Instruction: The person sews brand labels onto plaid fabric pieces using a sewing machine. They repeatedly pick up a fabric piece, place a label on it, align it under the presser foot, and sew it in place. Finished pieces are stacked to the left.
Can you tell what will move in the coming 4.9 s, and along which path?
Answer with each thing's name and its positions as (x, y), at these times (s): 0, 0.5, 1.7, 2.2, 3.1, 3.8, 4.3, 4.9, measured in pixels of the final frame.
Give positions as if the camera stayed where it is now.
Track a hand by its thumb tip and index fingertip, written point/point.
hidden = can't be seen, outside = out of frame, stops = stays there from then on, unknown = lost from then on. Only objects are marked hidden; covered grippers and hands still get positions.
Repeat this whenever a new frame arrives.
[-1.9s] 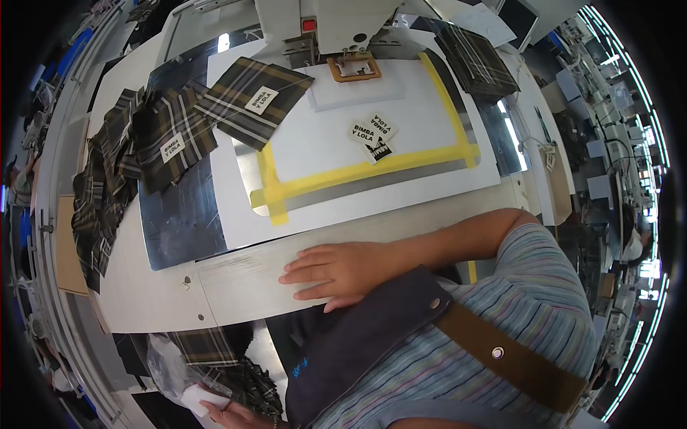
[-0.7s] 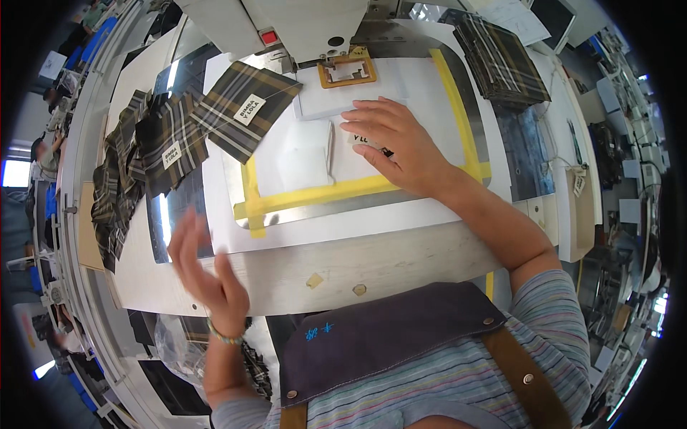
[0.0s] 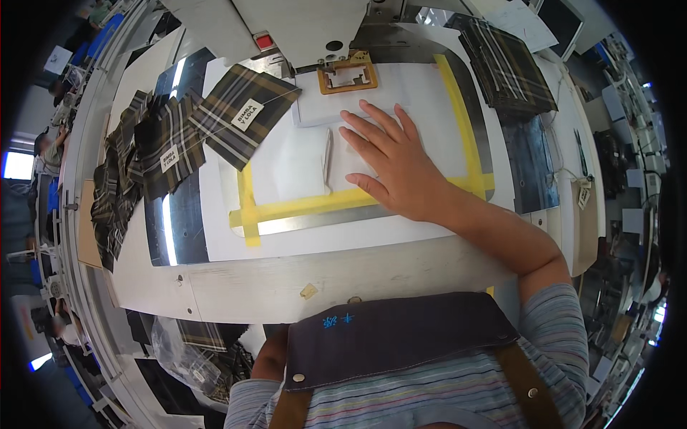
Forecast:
stack of white backing sheets: hidden hidden (289, 169) (320, 150) (308, 161) (308, 162) (308, 162) (315, 159)
single white backing sheet: hidden hidden hidden hidden (346, 95) (320, 141) (319, 148) (326, 143)
left hand: (283, 286)/(275, 281) (276, 327)/(275, 317) (270, 186)/(286, 165) (279, 161)/(307, 144) (300, 174)/(298, 117) (306, 143)/(297, 125) (299, 148)/(295, 99) (323, 185)/(322, 111)
right hand: (350, 178)/(348, 134) (357, 167)/(341, 123) (338, 157)/(314, 120) (353, 150)/(341, 141) (364, 95)/(364, 94) (336, 144)/(339, 139) (342, 152)/(341, 145) (345, 150)/(332, 136)

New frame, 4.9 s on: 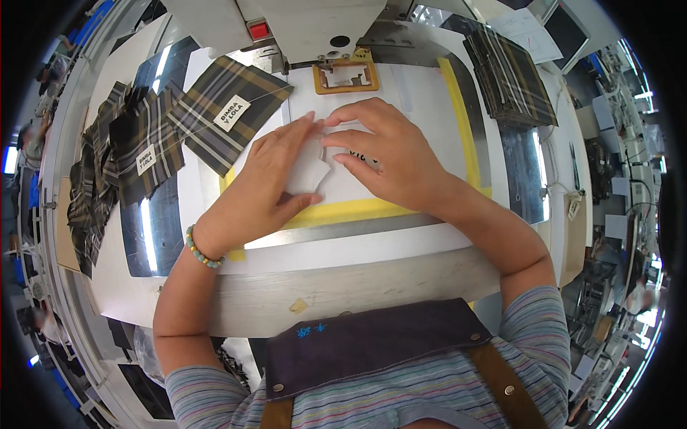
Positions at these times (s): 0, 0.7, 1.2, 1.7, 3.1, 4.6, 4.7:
single white backing sheet: (320, 151) (328, 144) (400, 75) (376, 92) (348, 82) stops
left hand: (314, 196)/(317, 116) (318, 204)/(316, 153) (344, 183)/(353, 136) (339, 162)/(337, 117) (358, 167)/(347, 100) (344, 161)/(334, 95) (340, 162)/(331, 96)
right hand: (341, 160)/(328, 145) (346, 152)/(345, 146) (405, 102)/(404, 100) (384, 142)/(381, 100) (349, 141)/(358, 97) (396, 121)/(403, 87) (413, 113)/(418, 83)

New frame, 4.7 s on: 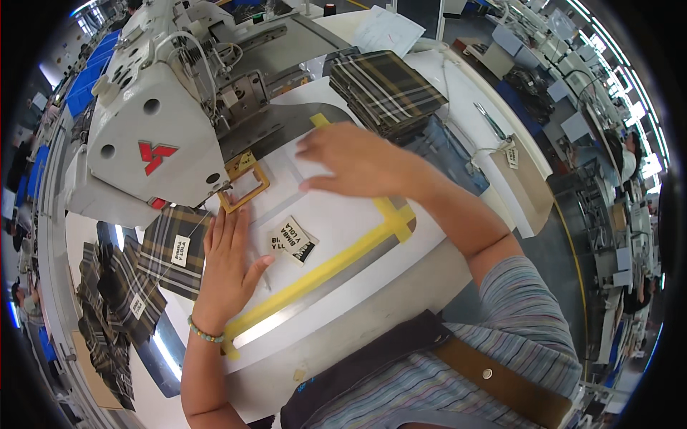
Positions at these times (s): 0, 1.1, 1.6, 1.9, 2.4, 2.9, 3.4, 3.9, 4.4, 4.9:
plaid fabric piece: (392, 86) (370, 89) (312, 140) (308, 136) (303, 143) (286, 162) (242, 193) stops
left hand: (273, 254)/(243, 204) (226, 243)/(213, 222) (262, 252)/(255, 234) (269, 256)/(264, 239) (273, 230)/(279, 210) (264, 228)/(269, 210) (212, 255)/(214, 236) (220, 264)/(227, 236) (216, 267)/(223, 238) (213, 268)/(222, 238)
right hand: (308, 185)/(304, 153) (366, 88)/(366, 80) (303, 192)/(298, 191) (311, 182)/(307, 182) (311, 194)/(302, 192) (336, 183)/(328, 181) (307, 191)/(300, 182) (312, 218)/(294, 183) (313, 197)/(294, 167) (312, 201)/(291, 173)

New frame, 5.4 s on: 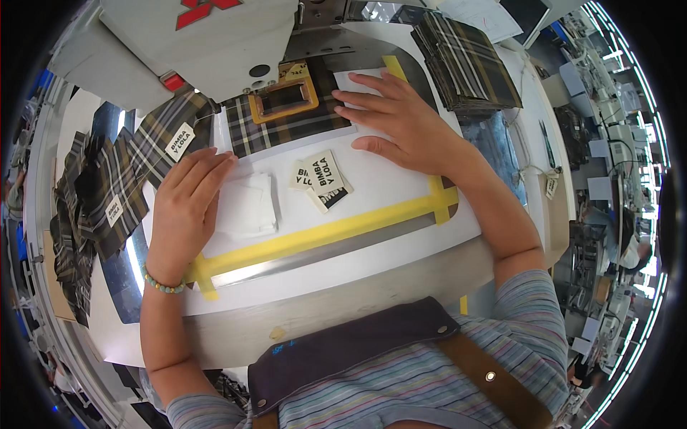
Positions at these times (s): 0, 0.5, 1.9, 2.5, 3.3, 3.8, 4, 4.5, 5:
plaid fabric piece: (286, 108) (280, 108) (282, 114) (282, 114) (290, 116) (288, 117) (285, 120) (279, 128) (279, 126)
Bimba y Lola label: (323, 171) (323, 171) (322, 149) (310, 167) (284, 103) (283, 104) (285, 104) (273, 107) (280, 106)
left hand: (212, 184)/(230, 159) (213, 185)/(237, 156) (287, 207)/(290, 158) (288, 189)/(305, 178) (276, 161)/(276, 123) (275, 159)/(273, 118) unknown
right hand: (354, 146)/(342, 111) (365, 146)/(343, 117) (342, 158)/(343, 150) (317, 173)/(307, 161) (287, 93)/(287, 89) (309, 92)/(297, 88) (316, 101)/(299, 97) (301, 123)/(277, 113) (301, 115)/(285, 106)

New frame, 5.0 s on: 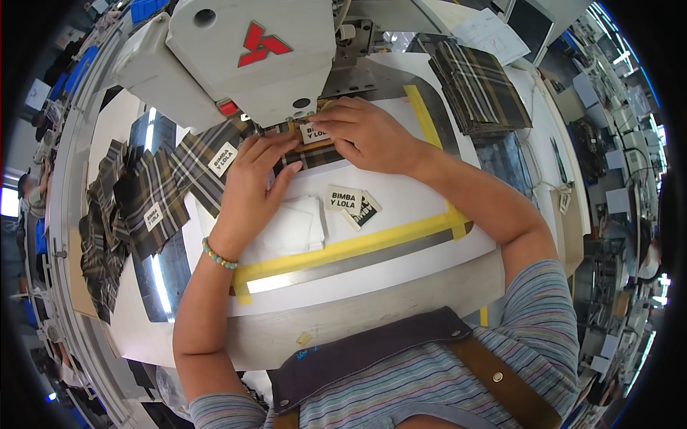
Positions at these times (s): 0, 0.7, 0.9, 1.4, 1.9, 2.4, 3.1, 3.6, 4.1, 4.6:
Bimba y Lola label: (315, 132) (308, 134) (311, 132) (311, 132) (310, 132) (310, 133) (311, 134) (305, 122) (315, 120) (296, 137)
left hand: (291, 168)/(293, 143) (286, 169)/(283, 140) (282, 169)/(277, 140) (282, 177)/(277, 143) (283, 177)/(277, 144) (284, 177)/(279, 143) (279, 184)/(276, 150) (261, 202)/(255, 169) (275, 193)/(278, 163) (287, 176)/(291, 147)
right hand: (334, 140)/(319, 131) (333, 145)/(314, 140) (333, 145)/(316, 140) (333, 145)/(315, 140) (333, 145)/(315, 140) (334, 145)/(315, 140) (333, 143)/(314, 140) (328, 133)/(310, 129) (361, 120)/(345, 116) (338, 144)/(317, 141)

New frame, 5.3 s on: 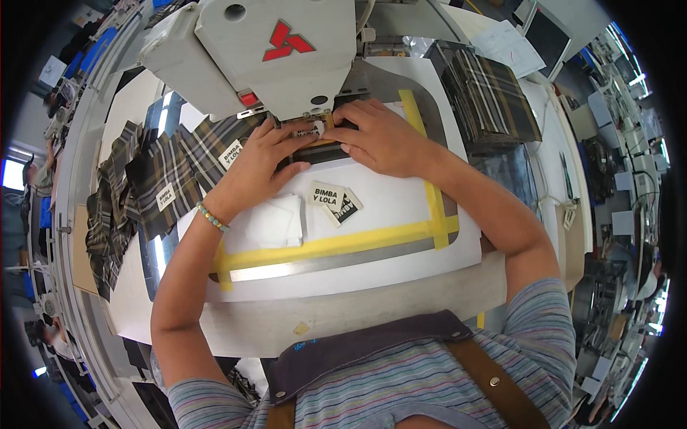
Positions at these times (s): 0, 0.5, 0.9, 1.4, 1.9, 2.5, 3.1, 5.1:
plaid fabric piece: (320, 147) (320, 147) (320, 147) (320, 147) (320, 147) (317, 139) (318, 145) (212, 145)
left hand: (302, 165)/(314, 138) (301, 167)/(315, 139) (301, 168)/(317, 139) (303, 158)/(316, 134) (275, 148)/(278, 123) (277, 158)/(273, 132) (286, 158)/(278, 156) (291, 146)/(300, 141)
right hand: (349, 147)/(327, 135) (349, 137)/(337, 126) (355, 131)/(346, 120) (361, 124)/(356, 116) (360, 129)/(357, 118) (359, 145)/(360, 124) (371, 153)/(368, 153) (327, 222)/(317, 218)

